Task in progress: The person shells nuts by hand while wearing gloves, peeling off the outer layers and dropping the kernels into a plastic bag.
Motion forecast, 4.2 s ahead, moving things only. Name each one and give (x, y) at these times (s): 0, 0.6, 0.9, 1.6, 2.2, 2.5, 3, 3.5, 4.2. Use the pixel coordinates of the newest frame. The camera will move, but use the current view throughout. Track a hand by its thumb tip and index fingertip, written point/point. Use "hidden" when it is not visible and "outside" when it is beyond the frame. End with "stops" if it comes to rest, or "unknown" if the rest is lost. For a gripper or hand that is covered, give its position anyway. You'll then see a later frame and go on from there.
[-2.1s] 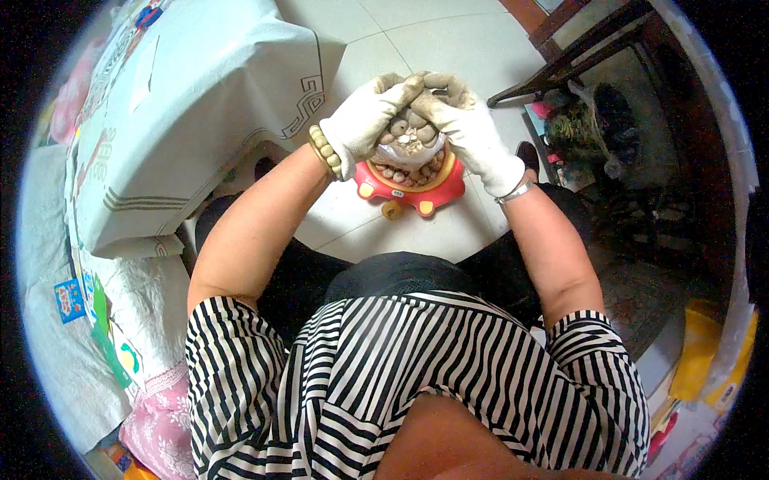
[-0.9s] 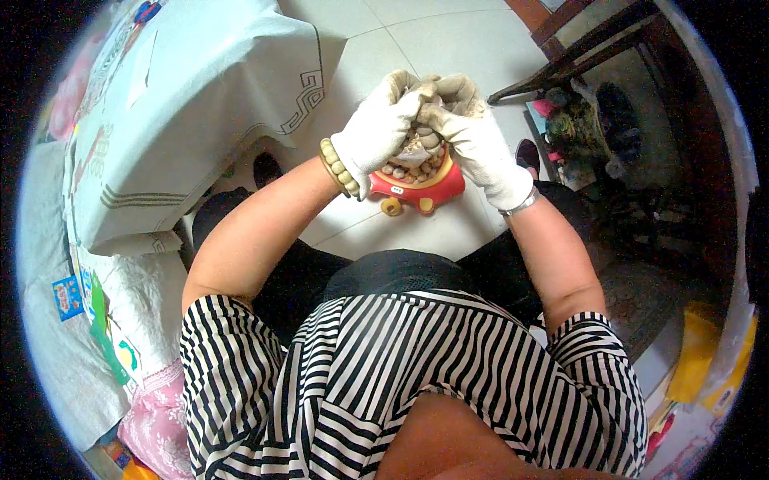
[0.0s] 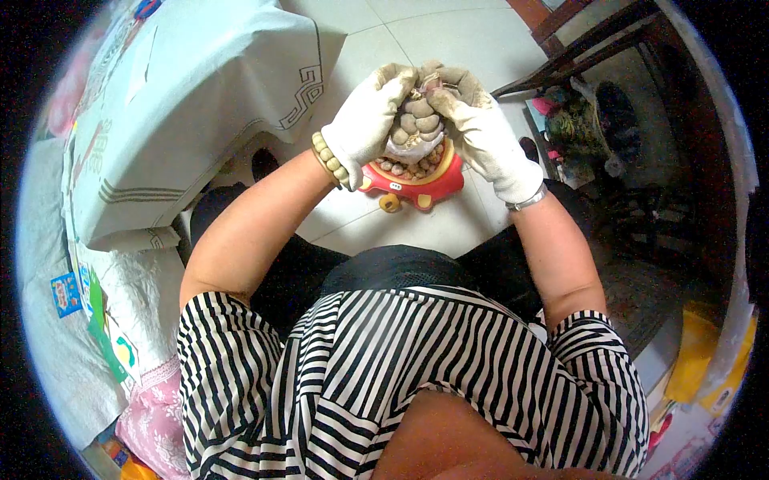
left hand: (409, 76)/(424, 76) (425, 83)/(434, 89) (427, 82)/(427, 87) (430, 80)/(435, 85) (432, 89)/(431, 95) (420, 82)/(426, 92) (424, 72)/(415, 74) (437, 86)/(431, 76) (430, 75)/(435, 69)
right hand: (439, 86)/(430, 78) (429, 99)/(425, 90) (428, 103)/(425, 96) (439, 95)/(434, 84) (431, 104)/(432, 92) (425, 100)/(425, 95) (430, 88)/(426, 83) (451, 91)/(440, 80) (450, 85)/(437, 78)

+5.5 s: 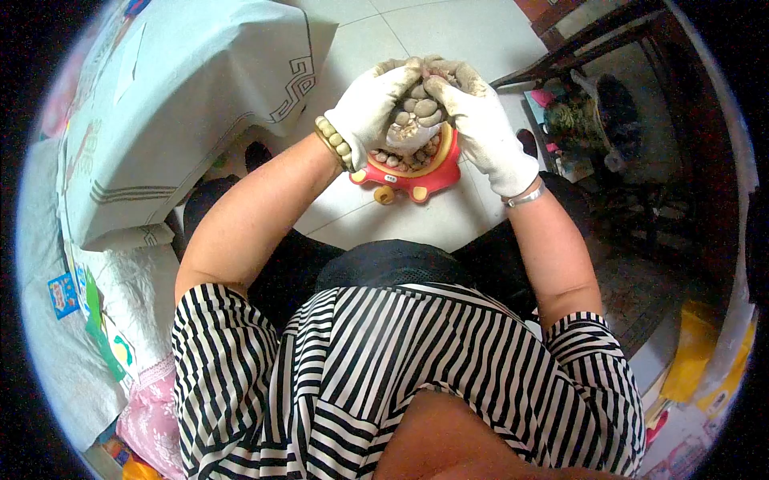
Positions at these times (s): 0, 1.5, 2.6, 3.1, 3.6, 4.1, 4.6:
left hand: (415, 65)/(434, 72) (405, 64)/(423, 63) (390, 58)/(407, 77) (400, 79)/(409, 83) (407, 79)/(408, 81) (404, 58)/(409, 53) (404, 51)/(403, 47)
right hand: (435, 80)/(425, 71) (434, 74)/(432, 67) (423, 93)/(417, 82) (419, 94)/(419, 89) (415, 89)/(417, 78) (449, 124)/(449, 129) (429, 152)/(432, 152)

